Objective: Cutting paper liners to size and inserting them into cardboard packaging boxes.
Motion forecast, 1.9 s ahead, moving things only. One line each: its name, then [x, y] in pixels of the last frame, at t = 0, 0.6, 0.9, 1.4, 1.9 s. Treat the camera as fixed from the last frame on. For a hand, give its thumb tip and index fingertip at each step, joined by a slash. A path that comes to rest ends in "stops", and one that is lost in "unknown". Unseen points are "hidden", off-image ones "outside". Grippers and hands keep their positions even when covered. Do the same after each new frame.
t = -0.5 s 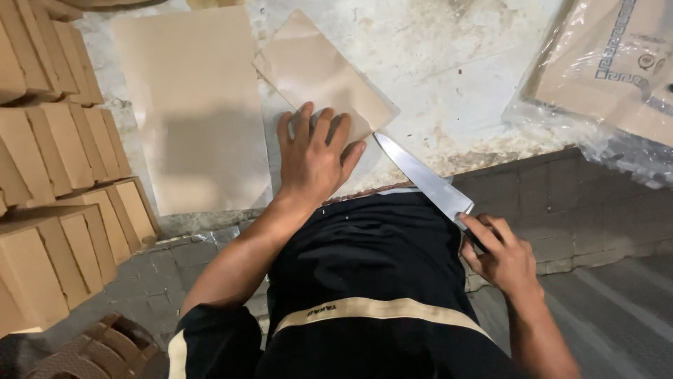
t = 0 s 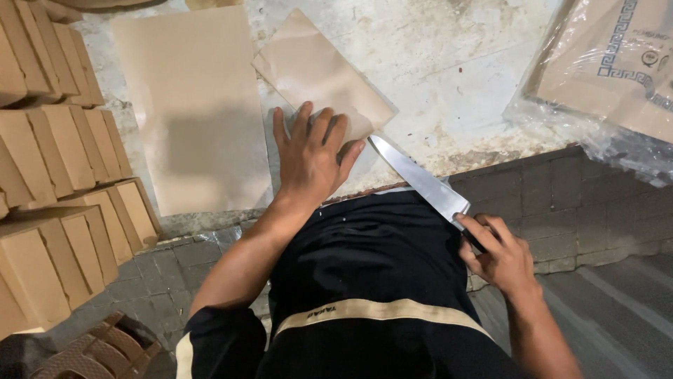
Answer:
kitchen knife with black handle: [430, 189] [421, 178] [418, 186] [412, 185] [412, 177]
folded brown paper liner: [322, 79] [328, 78] [342, 95] [350, 114] [351, 109]
left hand: [360, 140]/[344, 119] [368, 147]/[380, 112] [380, 166]/[395, 133] [396, 158]/[408, 119] [396, 162]/[411, 119]
right hand: [469, 236]/[458, 219] [439, 230]/[451, 207] [446, 239]/[443, 220] [429, 231]/[427, 219] [426, 220]/[423, 213]

